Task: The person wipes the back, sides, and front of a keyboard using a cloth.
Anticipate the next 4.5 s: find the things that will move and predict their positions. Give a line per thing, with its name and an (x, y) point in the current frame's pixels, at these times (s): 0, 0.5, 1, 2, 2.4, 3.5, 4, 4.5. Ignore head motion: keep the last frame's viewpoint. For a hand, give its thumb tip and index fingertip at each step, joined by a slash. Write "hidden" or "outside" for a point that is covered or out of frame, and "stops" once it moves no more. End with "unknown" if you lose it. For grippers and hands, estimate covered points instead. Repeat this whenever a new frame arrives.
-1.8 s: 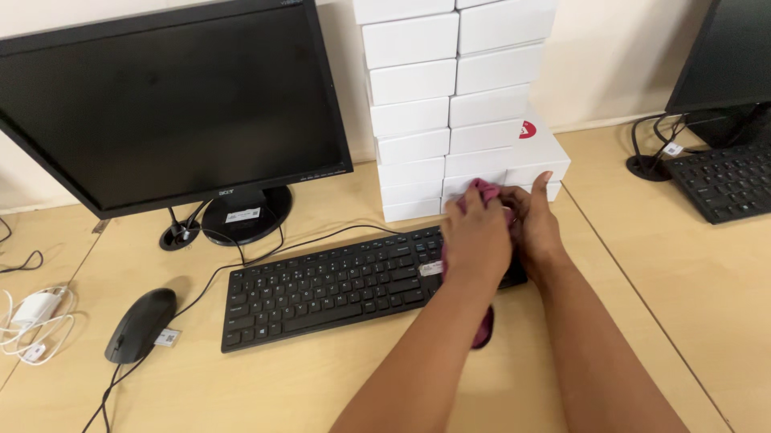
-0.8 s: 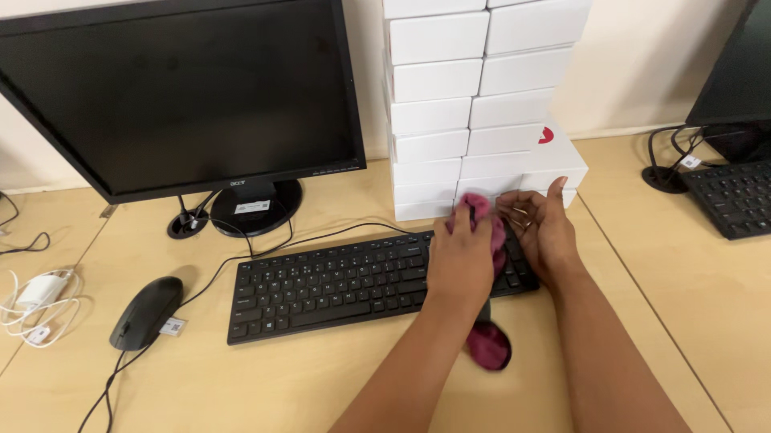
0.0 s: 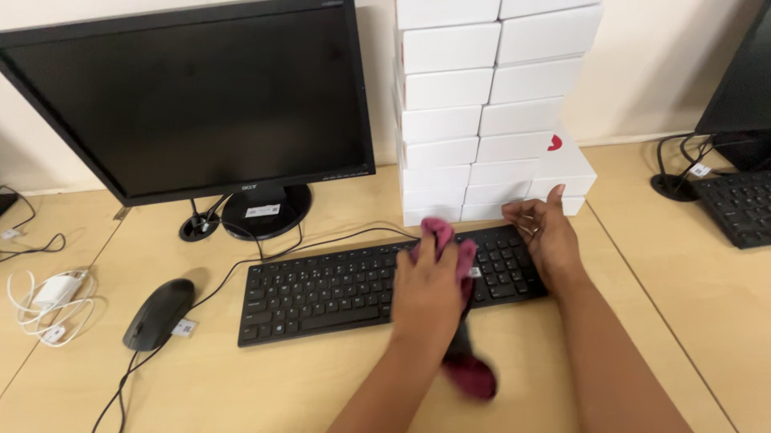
pink and dark gray cloth: (458, 286) (444, 286) (434, 275) (325, 284) (307, 282) (267, 280) (252, 312) (267, 281)
left hand: (455, 278)/(452, 243) (446, 272)/(440, 242) (440, 267)/(439, 231) (328, 272)/(326, 242) (313, 266)/(303, 238) (273, 257)/(259, 232) (254, 305)/(256, 274) (273, 265)/(261, 239)
right hand: (563, 187)/(511, 210) (559, 187)/(509, 213) (555, 186)/(507, 212) (538, 188)/(503, 217) (541, 186)/(504, 216) (539, 187)/(502, 217) (534, 182)/(501, 211) (519, 181)/(493, 214)

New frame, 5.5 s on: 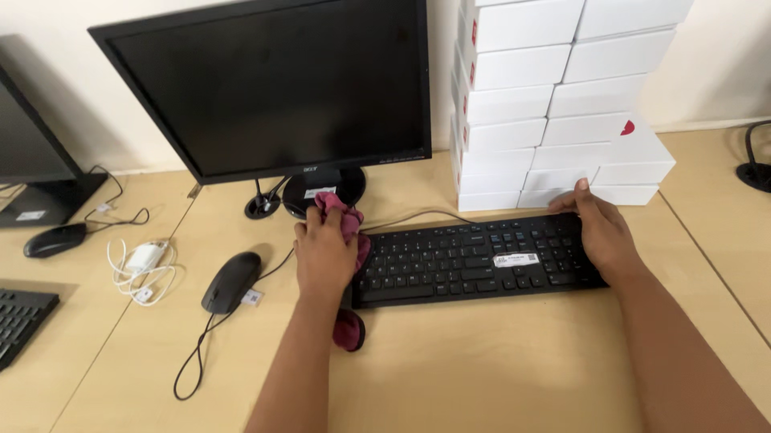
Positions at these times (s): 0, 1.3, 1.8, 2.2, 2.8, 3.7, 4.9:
pink and dark gray cloth: (347, 255) (428, 282) (456, 254) (478, 279) (504, 274) (542, 280) (566, 252)
left hand: (352, 238)/(340, 213) (430, 285)/(423, 252) (461, 248)/(455, 214) (482, 281)/(481, 248) (505, 278)/(504, 237) (544, 285)/(546, 248) (575, 241)/(574, 216)
right hand: (582, 179)/(553, 212) (580, 185)/(552, 216) (582, 186)/(553, 215) (584, 186)/(554, 216) (583, 188)/(553, 218) (597, 181)/(552, 214) (649, 180)/(572, 194)

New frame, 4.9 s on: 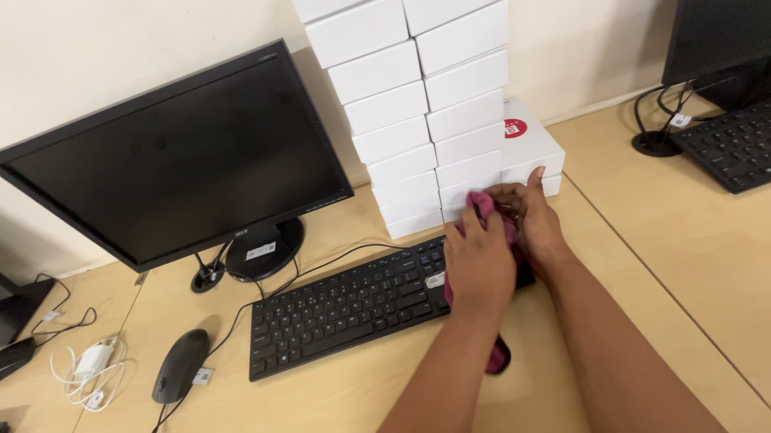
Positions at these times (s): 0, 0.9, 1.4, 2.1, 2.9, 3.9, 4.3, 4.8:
pink and dark gray cloth: (494, 250) (502, 253) (506, 280) (484, 253) (427, 267) (422, 289) (385, 283) (414, 289)
left hand: (498, 238)/(492, 215) (495, 234)/(492, 214) (504, 271)/(501, 245) (486, 242)/(475, 210) (431, 255)/(421, 222) (423, 286)/(420, 250) (381, 269)/(370, 244) (402, 277)/(406, 250)
right hand: (543, 168)/(488, 194) (560, 167)/(499, 192) (555, 169)/(496, 195) (536, 161)/(490, 193) (512, 169)/(483, 203) stops

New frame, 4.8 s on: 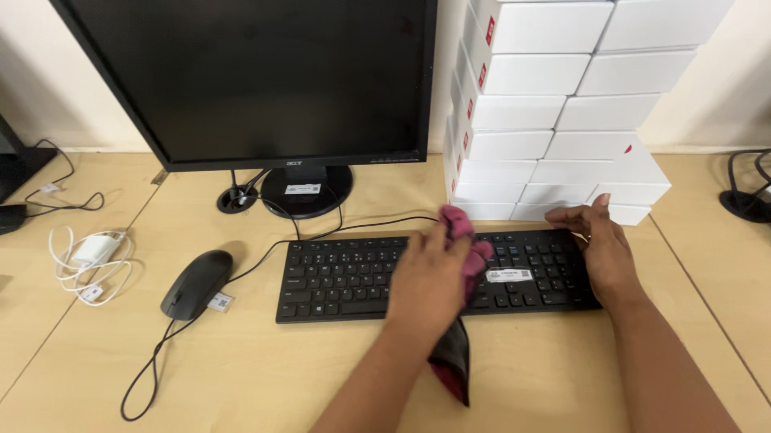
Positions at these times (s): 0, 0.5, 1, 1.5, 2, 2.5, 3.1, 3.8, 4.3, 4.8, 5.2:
pink and dark gray cloth: (461, 284) (464, 277) (406, 265) (474, 282) (426, 273) (480, 277) (419, 268) (415, 268) (471, 277) (416, 264) (468, 280)
left hand: (452, 267)/(464, 240) (456, 271)/(464, 233) (402, 247)/(401, 214) (473, 278)/(486, 248) (427, 255)/(436, 226) (481, 280)/(490, 259) (425, 258)/(428, 224) (413, 255)/(420, 222) (478, 291)/(482, 253) (421, 253)/(411, 215) (469, 284)/(473, 243)

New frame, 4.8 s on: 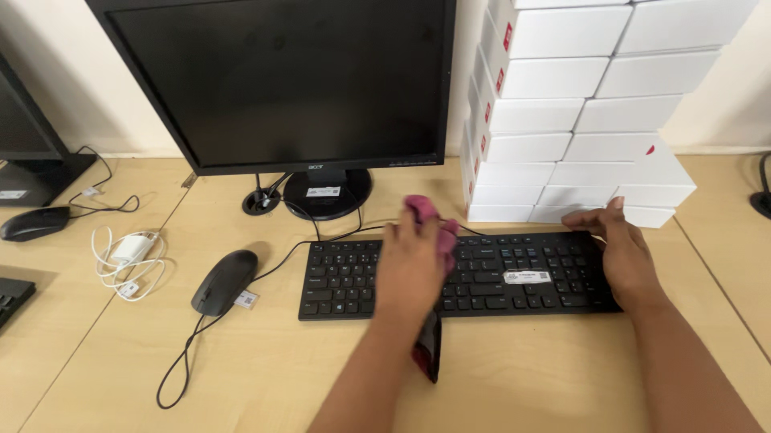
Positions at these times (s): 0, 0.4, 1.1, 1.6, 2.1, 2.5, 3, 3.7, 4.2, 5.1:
pink and dark gray cloth: (434, 265) (486, 281) (461, 264) (422, 264) (461, 263) (473, 269) (481, 274) (446, 262) (488, 279) (491, 286)
left hand: (439, 254)/(429, 216) (488, 285)/(491, 244) (467, 272)/(466, 226) (428, 247)/(420, 210) (471, 270)/(470, 227) (475, 271)/(483, 238) (490, 282)/(496, 246) (449, 264)/(459, 229) (487, 292)/(502, 254) (494, 291)/(506, 263)

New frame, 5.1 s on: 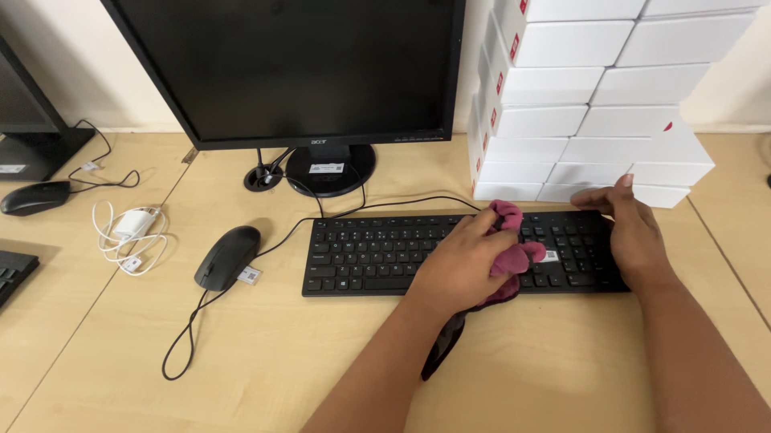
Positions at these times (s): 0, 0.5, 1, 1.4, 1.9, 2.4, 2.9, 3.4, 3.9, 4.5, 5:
pink and dark gray cloth: (499, 267) (395, 246) (439, 251) (343, 239) (327, 268) (321, 283) (323, 271) (332, 309) (333, 250) (366, 297) (348, 260)
left hand: (502, 272)/(514, 243) (412, 227)/(394, 195) (457, 234)/(441, 204) (344, 213)/(322, 201) (332, 252)/(319, 216) (327, 260)/(306, 236) (322, 255)/(313, 223) (332, 294)/(324, 261) (340, 234)/(330, 201) (373, 286)/(365, 252) (354, 237)/(340, 205)
right hand: (628, 171)/(578, 204) (627, 173)/(578, 204) (626, 174)/(577, 206) (624, 174)/(575, 205) (619, 172)/(573, 204) (618, 176)/(576, 209) (617, 176)/(574, 209) (618, 177)/(575, 211) (613, 179)/(574, 210) (618, 179)/(575, 212) (605, 185)/(572, 214)

